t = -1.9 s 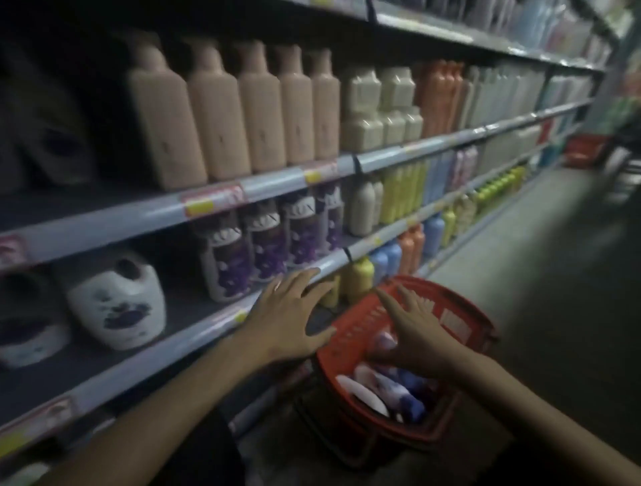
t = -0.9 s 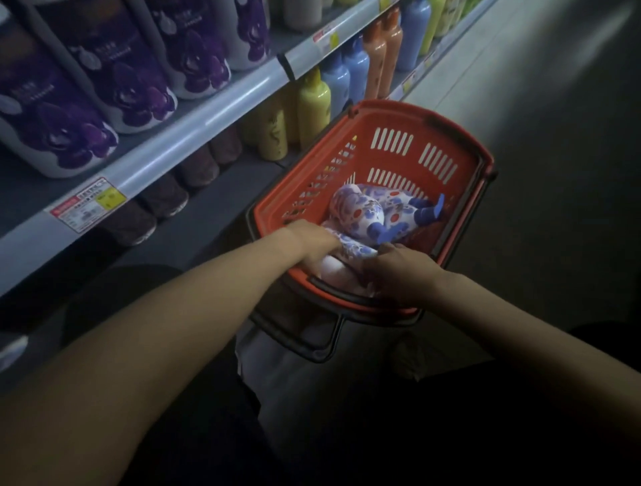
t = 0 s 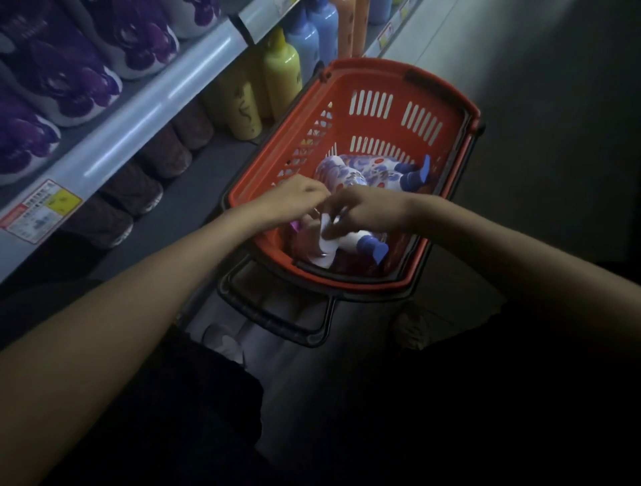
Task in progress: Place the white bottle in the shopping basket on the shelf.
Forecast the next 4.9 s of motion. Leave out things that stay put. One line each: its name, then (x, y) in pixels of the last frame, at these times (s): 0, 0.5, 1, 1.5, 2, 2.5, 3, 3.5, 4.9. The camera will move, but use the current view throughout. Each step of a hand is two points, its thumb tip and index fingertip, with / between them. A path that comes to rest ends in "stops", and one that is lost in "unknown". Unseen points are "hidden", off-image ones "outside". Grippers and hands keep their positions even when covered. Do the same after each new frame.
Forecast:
white pump bottle with purple flower label: (319, 238) (303, 207) (323, 162) (300, 98) (283, 61) hidden hidden hidden hidden
left hand: (320, 197)/(330, 209) (304, 155)/(313, 174) (335, 178)/(313, 148) (310, 95)/(296, 95) (257, 84)/(247, 70) unknown
right hand: (328, 234)/(329, 230) (325, 151)/(312, 163) (356, 102)/(331, 113) (331, 148)/(338, 105) (267, 144)/(259, 101) unknown

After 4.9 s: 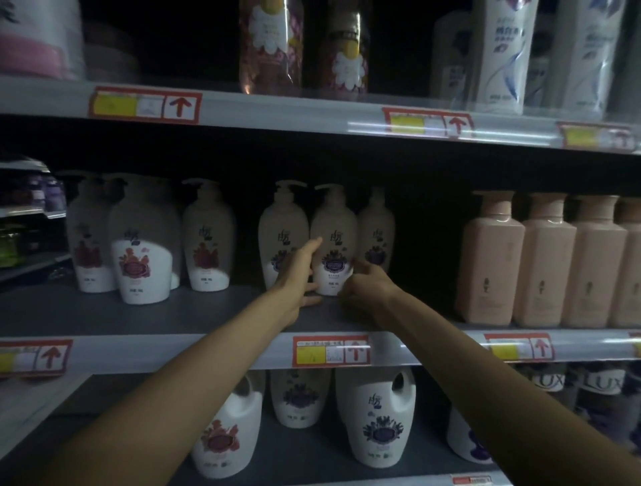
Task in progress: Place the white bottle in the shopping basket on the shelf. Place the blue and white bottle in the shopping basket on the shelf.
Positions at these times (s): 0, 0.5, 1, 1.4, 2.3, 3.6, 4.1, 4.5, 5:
left hand: (322, 239)/(317, 256) (326, 239)/(317, 256) (268, 239)/(270, 249) (272, 236)/(278, 248) (397, 399)/(382, 307) outside outside outside outside
right hand: (343, 295)/(347, 264) (342, 291)/(349, 261) (301, 286)/(305, 256) (300, 288)/(305, 254) (424, 400)/(440, 291) outside outside outside outside

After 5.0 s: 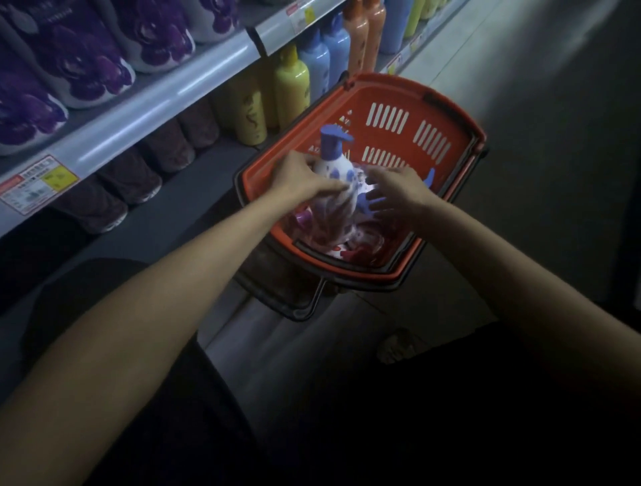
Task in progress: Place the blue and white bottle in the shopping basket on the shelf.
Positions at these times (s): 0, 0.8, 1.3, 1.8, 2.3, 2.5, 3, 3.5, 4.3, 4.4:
blue and white floral pump bottle: (333, 192) (299, 155) (162, 279) (86, 331) outside outside outside outside outside outside
left hand: (352, 184)/(328, 177) (248, 100)/(269, 139) (139, 299)/(137, 268) (87, 360)/(41, 347) outside outside outside/(8, 364) (21, 358)/(13, 341) (26, 352)/outside (25, 352)/outside
right hand: (366, 171)/(363, 188) (271, 206)/(287, 174) (164, 331)/(165, 290) (106, 361)/(118, 314) (20, 373)/(31, 332) (18, 374)/(41, 334) (60, 377)/(59, 339) (38, 352)/(17, 339) (44, 312)/(35, 310) (39, 310)/(27, 310)

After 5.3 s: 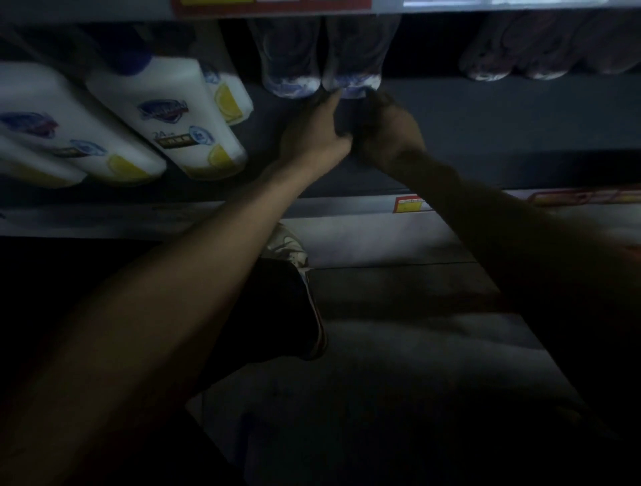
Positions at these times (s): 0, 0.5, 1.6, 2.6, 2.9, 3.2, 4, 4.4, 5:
blue and white floral pump bottle: (356, 55) (358, 69) stops
blue and white floral pump bottle: hidden hidden hidden outside outside outside hidden (561, 268) (324, 135)
left hand: (348, 137)/(338, 88) (347, 144)/(337, 91) outside outside outside outside outside (465, 281)/(478, 235) (315, 172)/(300, 144)
right hand: (347, 130)/(360, 103) (353, 139)/(364, 93) outside outside outside outside outside (484, 306)/(496, 251) (328, 173)/(347, 127)

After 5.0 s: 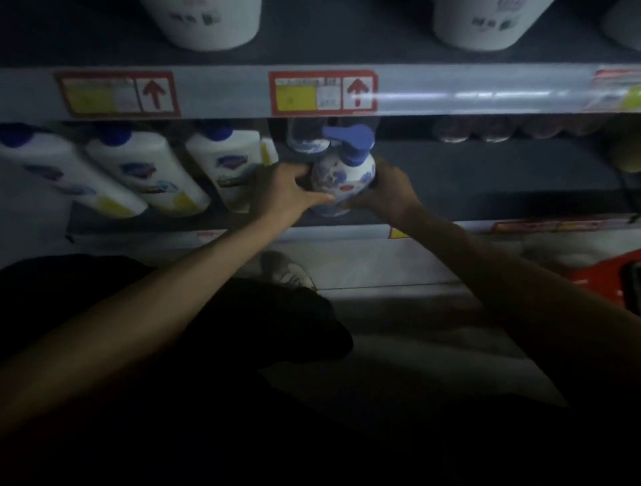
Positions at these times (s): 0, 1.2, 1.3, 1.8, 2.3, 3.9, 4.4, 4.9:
blue and white floral pump bottle: (343, 177) (313, 151) (312, 147) (310, 145) (310, 145) hidden hidden hidden
left hand: (334, 203)/(322, 184) (301, 162)/(302, 168) (294, 160)/(301, 167) (284, 155)/(294, 161) (291, 155)/(300, 160) outside outside outside
right hand: (341, 205)/(354, 172) (309, 180)/(328, 166) (309, 183)/(324, 165) (316, 199)/(318, 169) (319, 205)/(319, 174) outside unknown

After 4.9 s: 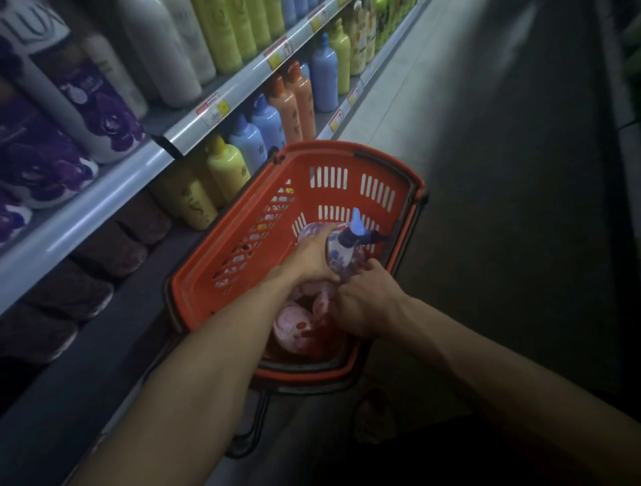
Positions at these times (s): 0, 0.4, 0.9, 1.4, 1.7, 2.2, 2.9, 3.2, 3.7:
blue and white floral pump bottle: (340, 253) (290, 246) (150, 261) outside outside outside outside outside outside
left hand: (341, 280)/(337, 229) (304, 257)/(285, 232) (170, 255)/(153, 223) outside outside outside outside outside outside
right hand: (330, 293)/(330, 292) (323, 284)/(325, 257) (160, 325)/(201, 282) outside outside outside outside outside outside

